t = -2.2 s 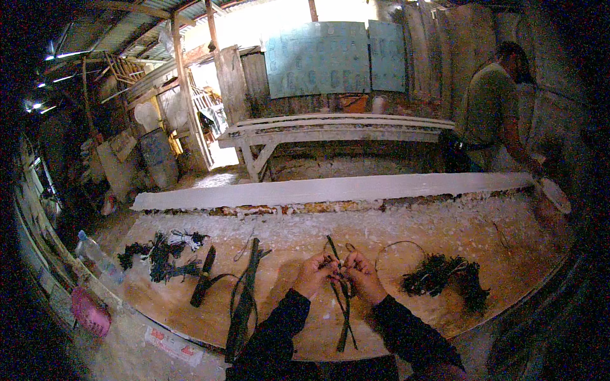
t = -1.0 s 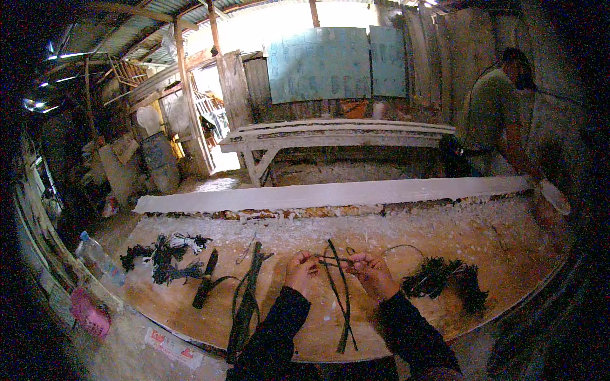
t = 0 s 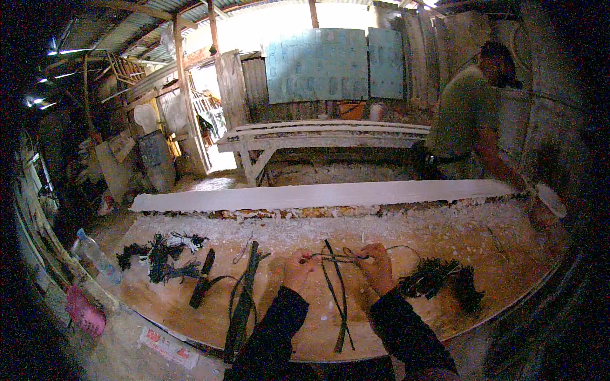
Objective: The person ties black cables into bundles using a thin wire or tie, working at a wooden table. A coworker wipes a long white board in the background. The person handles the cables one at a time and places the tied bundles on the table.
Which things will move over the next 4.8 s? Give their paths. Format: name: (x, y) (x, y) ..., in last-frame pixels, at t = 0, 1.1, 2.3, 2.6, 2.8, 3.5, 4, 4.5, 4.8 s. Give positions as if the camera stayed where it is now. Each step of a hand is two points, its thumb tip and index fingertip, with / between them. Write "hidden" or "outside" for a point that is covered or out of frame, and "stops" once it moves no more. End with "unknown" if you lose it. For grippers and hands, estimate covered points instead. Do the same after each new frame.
thin dark cord: (335, 257) (334, 266) (350, 271) (354, 271) (341, 260) (330, 269) (358, 270) (314, 270) (325, 274)
left hand: (318, 258)/(315, 258) (327, 268)/(321, 269) (342, 284)/(341, 282) (349, 286)/(345, 283) (326, 262)/(323, 263) (322, 266)/(321, 263) (349, 287)/(346, 284) (307, 257)/(305, 256) (317, 261)/(315, 261)
right hand: (356, 260)/(358, 253) (342, 271)/(350, 269) (359, 259)/(366, 258) (363, 254)/(366, 252) (360, 258)/(362, 256) (341, 281)/(345, 278) (364, 256)/(365, 252) (331, 290)/(329, 288) (337, 289)/(336, 287)

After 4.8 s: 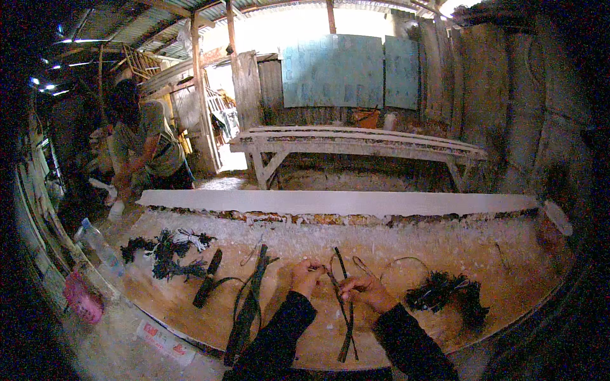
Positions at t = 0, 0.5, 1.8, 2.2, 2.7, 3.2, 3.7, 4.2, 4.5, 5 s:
thin dark cord: (333, 281) (360, 280) (361, 279) (359, 274) (329, 285) (368, 280) (327, 280) (336, 284) (353, 276) (362, 281)
left hand: (325, 267)/(324, 267) (355, 292)/(353, 288) (358, 293)/(354, 288) (347, 280)/(344, 281) (326, 268)/(326, 269) (353, 298)/(348, 291) (325, 265)/(320, 266) (333, 269)/(332, 269) (349, 281)/(347, 280) (362, 296)/(356, 297)
right hand: (344, 297)/(343, 295) (372, 272)/(376, 268) (366, 272)/(372, 270) (371, 270)/(372, 267) (337, 304)/(338, 302) (374, 269)/(374, 266) (334, 299)/(335, 287) (340, 297)/(341, 296) (358, 277)/(363, 277) (369, 271)/(368, 265)

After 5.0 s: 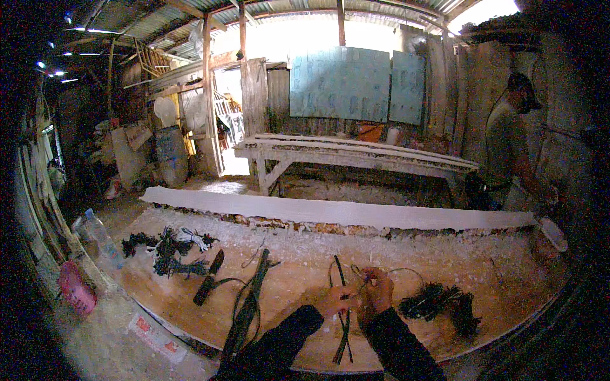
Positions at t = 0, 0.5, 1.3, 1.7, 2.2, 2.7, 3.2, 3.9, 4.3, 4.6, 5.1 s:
thin dark cord: (359, 289) (330, 282) (340, 291) (364, 293) (359, 280) (332, 281) (337, 279) (354, 280) hidden hidden hidden
flat black cable strip: (348, 311) (348, 311) (348, 311) (348, 311) (348, 311) (348, 311) (348, 311) (346, 307) (349, 301) (343, 280) (326, 268)
left hand: (359, 303)/(352, 303) (320, 267)/(315, 271) (334, 285)/(334, 281) (361, 308)/(361, 307) (347, 286)/(348, 286) (318, 266)/(317, 270) (323, 268)/(322, 265) (325, 272)/(325, 267) (331, 285)/(338, 276) (330, 276)/(332, 273) (301, 259)/(301, 255)
right hand: (366, 279)/(366, 273) (340, 298)/(343, 296) (342, 303)/(346, 300) (367, 281)/(368, 279) (370, 277)/(372, 274) (344, 295)/(346, 293) (353, 290)/(354, 290) (343, 300)/(345, 294) (342, 296)/(342, 293) (347, 289)/(350, 281) (355, 278)/(353, 286)

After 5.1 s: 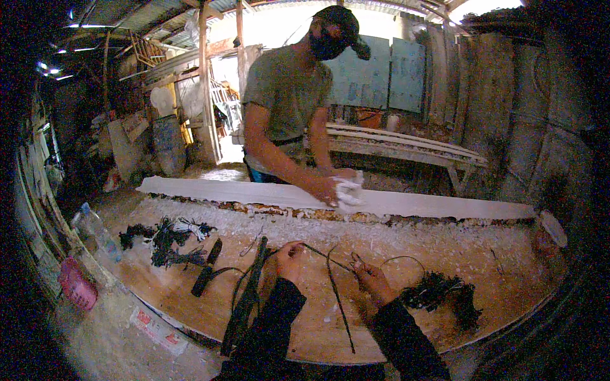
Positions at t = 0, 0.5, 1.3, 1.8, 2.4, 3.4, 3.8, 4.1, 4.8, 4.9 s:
flat black cable strip: (326, 256) (339, 242) (359, 245) (357, 254) (353, 250) (353, 246) (355, 246) (353, 248) stops
left hand: (300, 247)/(301, 243) (299, 246)/(299, 242) (333, 265)/(335, 265) (343, 273)/(344, 271) (347, 276)/(347, 267) stops
right hand: (356, 266)/(354, 275) (383, 253)/(378, 246) (358, 266)/(360, 266) (353, 271)/(354, 268) (352, 271)/(356, 267) (356, 268)/(357, 267) stops

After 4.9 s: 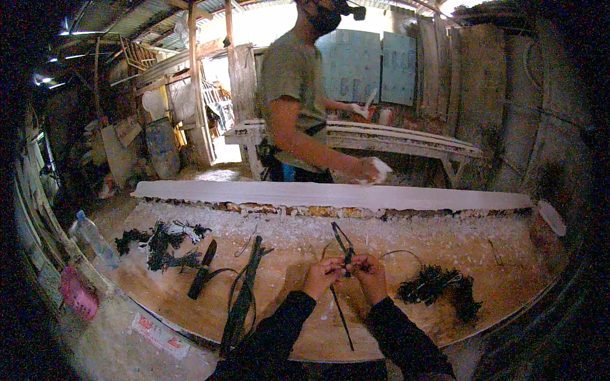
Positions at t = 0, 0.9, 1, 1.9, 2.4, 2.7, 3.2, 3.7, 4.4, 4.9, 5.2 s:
flat black cable strip: (344, 244) (350, 259) (353, 260) (368, 258) (352, 256) (341, 259) (339, 256) (344, 256) (337, 251) (331, 252) (326, 250)
left hand: (342, 271)/(343, 261) (346, 280)/(348, 270) (346, 281)/(348, 272) (346, 285)/(350, 272) (344, 279)/(346, 267) (340, 273)/(337, 260) (339, 267)/(333, 256) (338, 266)/(337, 259) (335, 265)/(332, 256) (335, 266)/(337, 263) (333, 264)/(336, 261)
right hand: (351, 266)/(353, 259) (357, 260)/(362, 251) (360, 259)/(361, 251) (401, 243)/(385, 234) (379, 248)/(373, 241) (349, 269)/(347, 263) (345, 274)/(343, 263) (349, 274)/(347, 268) (343, 276)/(342, 272) (348, 269)/(346, 263) (346, 270)/(345, 263)

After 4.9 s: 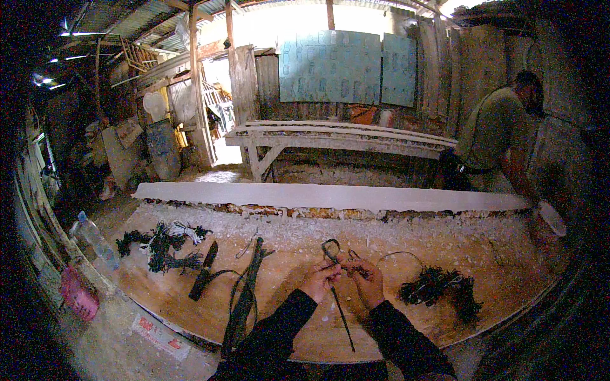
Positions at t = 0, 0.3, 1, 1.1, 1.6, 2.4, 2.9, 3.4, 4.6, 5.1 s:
flat black cable strip: (332, 253) (327, 252) (336, 245) (340, 247) (340, 248) (339, 249) (338, 249) (343, 261) (346, 268) (345, 266)

